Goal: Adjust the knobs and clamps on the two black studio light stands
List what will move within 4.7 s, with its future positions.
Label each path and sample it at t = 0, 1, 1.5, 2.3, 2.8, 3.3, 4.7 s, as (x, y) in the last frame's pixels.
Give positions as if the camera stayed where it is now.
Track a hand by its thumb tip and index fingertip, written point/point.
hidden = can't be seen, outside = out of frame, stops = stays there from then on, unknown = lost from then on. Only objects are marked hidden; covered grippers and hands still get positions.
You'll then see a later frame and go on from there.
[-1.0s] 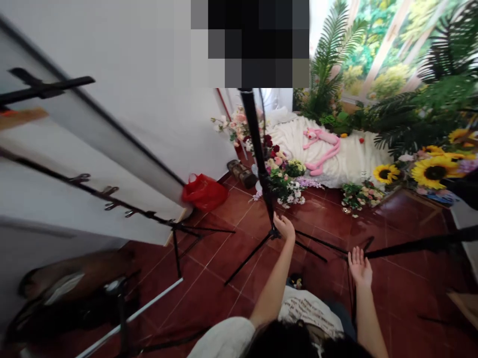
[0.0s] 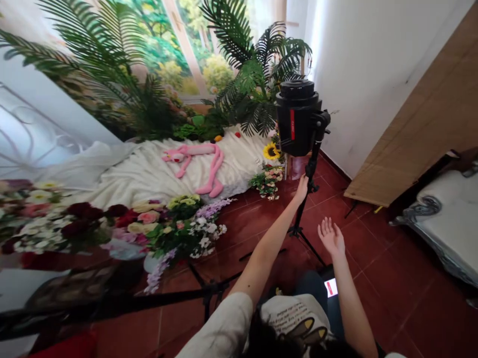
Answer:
black light stand with red-striped strobe: (311, 167) (311, 166) (311, 167) (311, 166) (310, 167) (311, 162) (314, 145)
left hand: (307, 177)/(309, 175) (313, 174)/(312, 175) (314, 174)/(312, 174) (314, 174)/(312, 172) (316, 175)/(312, 174) (317, 171)/(313, 174) (322, 155)/(317, 163)
right hand: (332, 224)/(330, 219) (316, 185)/(319, 188) (317, 186)/(316, 189) (321, 179)/(317, 188) (311, 187)/(316, 182) (311, 187)/(314, 185) (316, 185)/(314, 191)

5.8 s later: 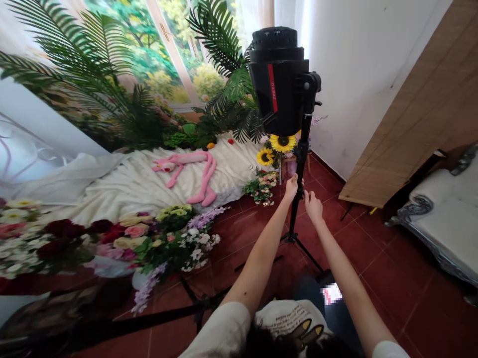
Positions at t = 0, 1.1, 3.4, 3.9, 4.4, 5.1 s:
black light stand with red-striped strobe: (302, 151) (303, 152) (238, 258) stops
right hand: (305, 192)/(305, 196) (309, 188)/(304, 204) (84, 301)/(108, 304) unknown

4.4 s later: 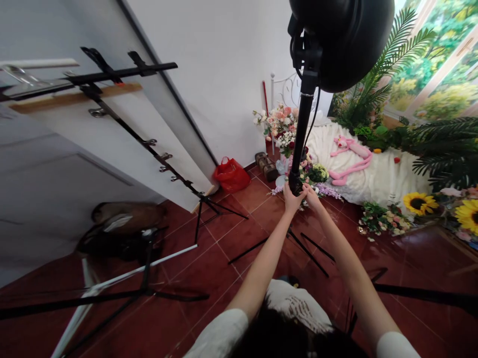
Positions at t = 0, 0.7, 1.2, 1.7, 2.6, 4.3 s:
black light stand with round dome lamp: (297, 154) (298, 153) (298, 155) (297, 156) (296, 146) (299, 141)
left hand: (306, 189)/(295, 182) (306, 189)/(294, 183) (303, 187)/(294, 181) (296, 188)/(294, 184) (297, 174)/(295, 173) (295, 173)/(298, 175)

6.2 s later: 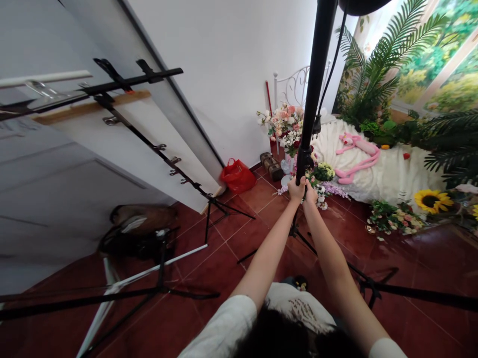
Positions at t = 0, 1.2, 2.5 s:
black light stand with round dome lamp: (305, 144) (321, 201) (321, 201)
left hand: (303, 177)/(303, 186) (380, 225)/(379, 225) outside
right hand: (304, 178)/(302, 186) (425, 275)/(424, 270) outside

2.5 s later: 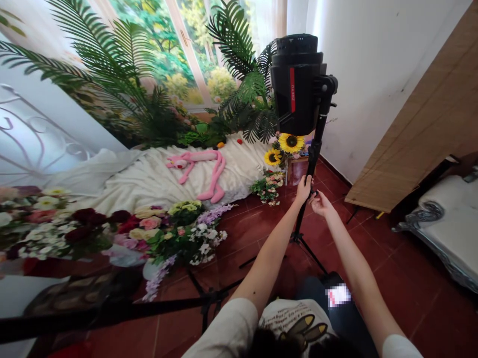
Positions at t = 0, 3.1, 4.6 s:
black light stand with red-striped strobe: (314, 152) (311, 171) (309, 175)
right hand: (314, 191)/(316, 192) (307, 184)/(314, 169) (313, 196)/(315, 194)

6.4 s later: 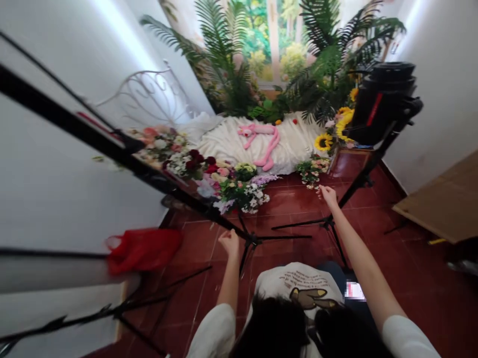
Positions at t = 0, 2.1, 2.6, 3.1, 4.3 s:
black light stand with round dome lamp: (138, 167) (168, 164) (167, 164) (168, 163) (162, 165)
right hand: (319, 185)/(320, 191) (202, 199)/(212, 204) (208, 200)/(213, 202) (209, 203)/(209, 204) (157, 202)/(157, 168)

